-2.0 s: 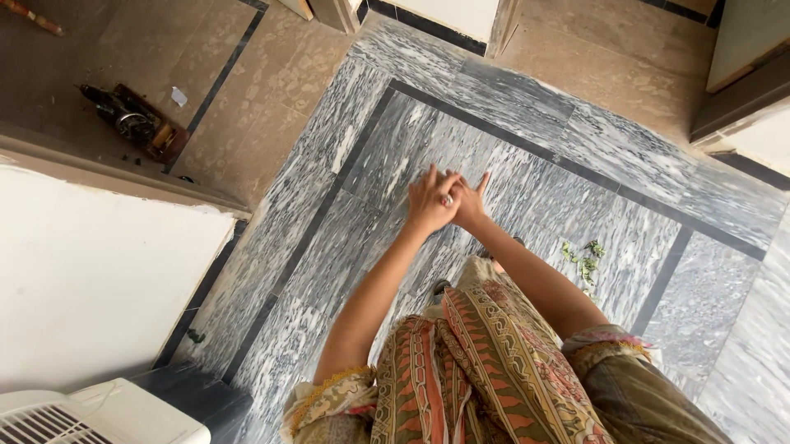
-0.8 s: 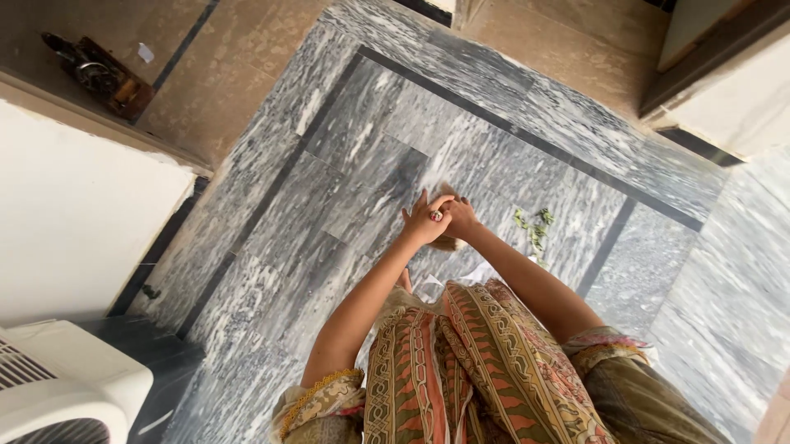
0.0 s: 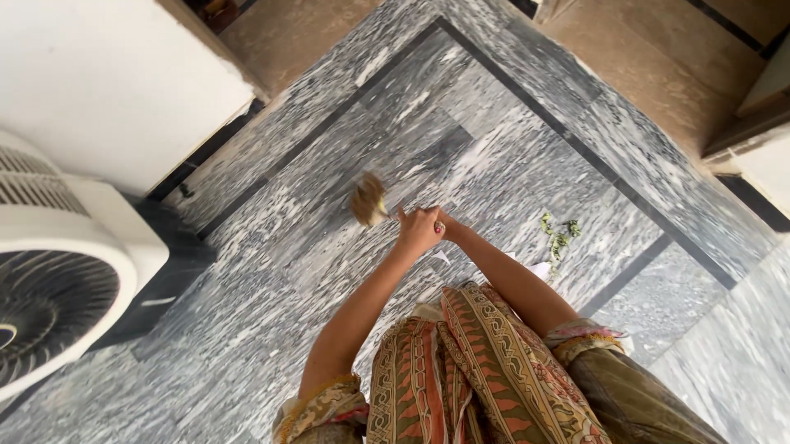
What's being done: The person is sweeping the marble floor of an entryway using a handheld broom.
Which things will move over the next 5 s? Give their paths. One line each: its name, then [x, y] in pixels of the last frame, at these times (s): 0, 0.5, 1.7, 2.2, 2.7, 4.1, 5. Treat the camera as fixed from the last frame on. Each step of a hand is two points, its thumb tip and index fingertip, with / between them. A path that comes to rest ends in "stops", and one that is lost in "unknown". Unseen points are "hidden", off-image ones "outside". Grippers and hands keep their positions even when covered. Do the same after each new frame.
straw broom with patterned handle: [383, 207] [464, 270] [474, 376] [477, 421] [392, 401] outside outside
left hand: [438, 223]/[435, 212] [443, 264]/[455, 251] [464, 359]/[472, 341] [483, 419]/[489, 393] [440, 421]/[434, 396] outside outside
right hand: [421, 233]/[415, 221] [441, 272]/[445, 266] [463, 359]/[458, 351] [470, 387]/[462, 366] [432, 375]/[425, 369] outside/[438, 438] outside

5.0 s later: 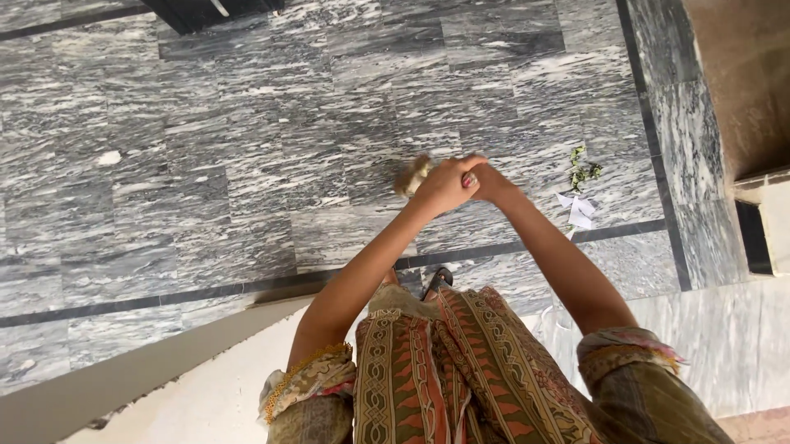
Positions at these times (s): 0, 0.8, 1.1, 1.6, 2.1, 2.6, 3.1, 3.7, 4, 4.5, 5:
straw broom with patterned handle: [418, 179] [445, 194] [318, 197] [380, 206] [460, 209] [487, 202] [621, 346] [595, 221] [614, 288] [677, 133] [650, 180]
cluster of white paper scraps: [576, 210] [576, 210] [576, 210] [576, 210] [576, 210] [576, 210] [576, 210] [576, 210] [576, 210] [576, 210] [605, 231]
left hand: [474, 182]/[486, 161] [457, 196]/[466, 172] [383, 197]/[372, 167] [405, 222]/[415, 200] [467, 199]/[487, 188] [533, 229]/[557, 212] [626, 300]/[650, 298] [637, 271]/[662, 259] [660, 284]/[682, 276] [732, 178]/[767, 168] [667, 207]/[700, 200]
right hand: [457, 192]/[454, 183] [444, 206]/[443, 194] [375, 211]/[369, 201] [406, 229]/[402, 224] [462, 214]/[466, 206] [504, 234]/[505, 218] [591, 305]/[594, 291] [583, 254]/[587, 243] [604, 277]/[609, 265] [658, 173]/[669, 159] [616, 208]/[618, 199]

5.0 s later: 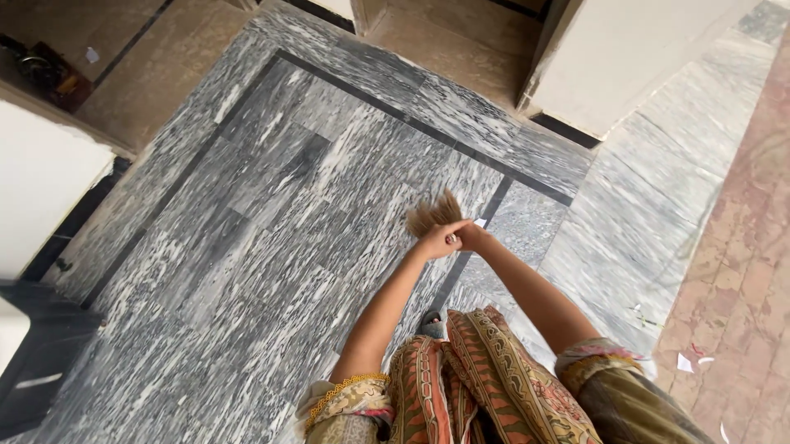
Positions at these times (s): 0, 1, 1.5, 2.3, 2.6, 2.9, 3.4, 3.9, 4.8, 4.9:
straw broom with patterned handle: [438, 220] [418, 191] [546, 247] [436, 135] [499, 148] [572, 147] [480, 106] [615, 174] [653, 242] [679, 256]
cluster of white paper scraps: [479, 223] [539, 284] [571, 317] hidden hidden hidden hidden hidden hidden hidden
left hand: [460, 240]/[471, 217] [473, 219]/[471, 187] [562, 245]/[570, 215] [477, 160]/[486, 130] [503, 171]/[512, 145] [524, 143]/[544, 120] [492, 134]/[504, 106] [592, 185]/[612, 161] [627, 264]/[640, 240] [637, 265]/[656, 241]
right hand: [447, 246]/[442, 237] [452, 223]/[441, 207] [544, 261]/[536, 248] [460, 171]/[449, 158] [492, 175]/[471, 150] [516, 172]/[521, 172] [478, 156]/[476, 152] [570, 205]/[572, 201] [593, 267]/[592, 266] [598, 267]/[601, 263]

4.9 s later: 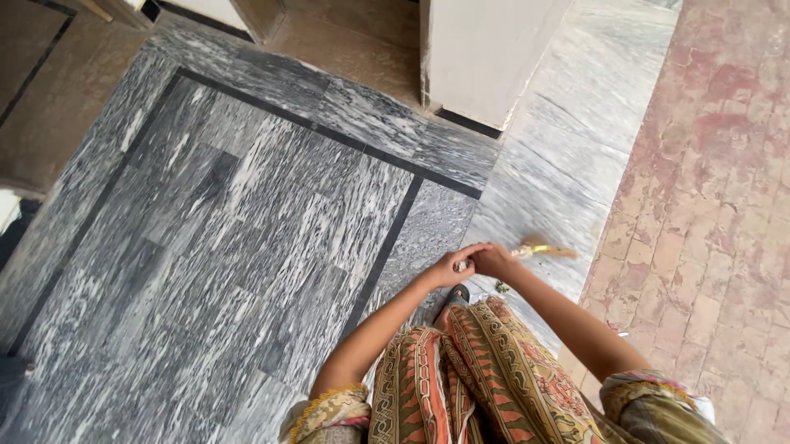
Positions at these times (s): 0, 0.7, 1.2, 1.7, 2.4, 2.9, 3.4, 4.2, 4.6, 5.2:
straw broom with patterned handle: [527, 252] [375, 291] [477, 338] [391, 352] [443, 422] outside outside outside outside outside
left hand: [473, 269]/[487, 244] [424, 304]/[419, 274] [484, 361]/[494, 333] [459, 382]/[453, 350] outside/[467, 432] outside outside outside outside outside
right hand: [472, 265]/[476, 261] [413, 298]/[406, 288] [474, 343]/[460, 331] [437, 364]/[424, 352] [458, 414]/[451, 402] outside outside outside outside outside

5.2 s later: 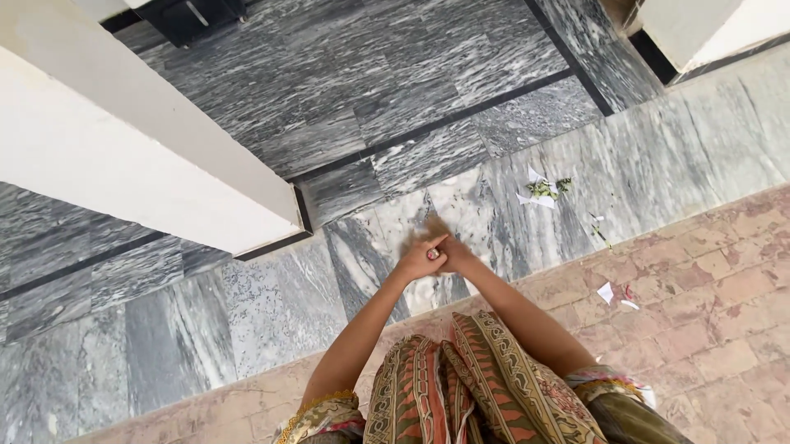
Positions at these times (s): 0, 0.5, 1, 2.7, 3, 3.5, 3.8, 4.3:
straw broom with patterned handle: [433, 244] [445, 267] [429, 279] [504, 263] [495, 263] [509, 262] [491, 244] [510, 238]
left hand: [445, 256]/[447, 233] [457, 275]/[461, 244] [482, 277]/[474, 261] [570, 253]/[555, 255] [569, 254]/[556, 255] [594, 233]/[586, 181] [586, 230]/[572, 176] [596, 228]/[615, 189]
right hand: [430, 266]/[431, 251] [450, 271]/[456, 265] [494, 297]/[489, 273] unknown

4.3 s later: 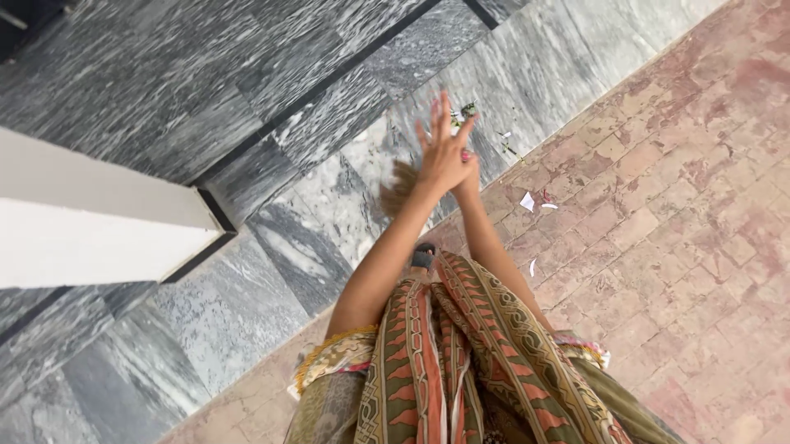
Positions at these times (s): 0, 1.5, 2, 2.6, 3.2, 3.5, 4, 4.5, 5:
straw broom with patterned handle: [407, 185] [494, 160] [438, 79] [547, 158] [527, 155] [630, 183] [554, 128] [570, 10] [515, 40]
cluster of white paper scraps: hidden [534, 197] [597, 262] stops
left hand: [472, 154]/[476, 112] [456, 120]/[467, 118] [452, 101]/[463, 90] [505, 146]/[514, 142] [553, 183]/[560, 175] [597, 177]/[603, 170] [574, 157]/[577, 150] [563, 14]/[570, 7] [525, 46]/[529, 44]
right hand: [440, 161]/[447, 154] [459, 127]/[461, 128] [440, 105]/[443, 105] [500, 155]/[501, 157] [519, 183]/[523, 179] [566, 183]/[565, 182] [541, 156]/[540, 154] [525, 50]/[525, 45] [496, 81]/[500, 81]

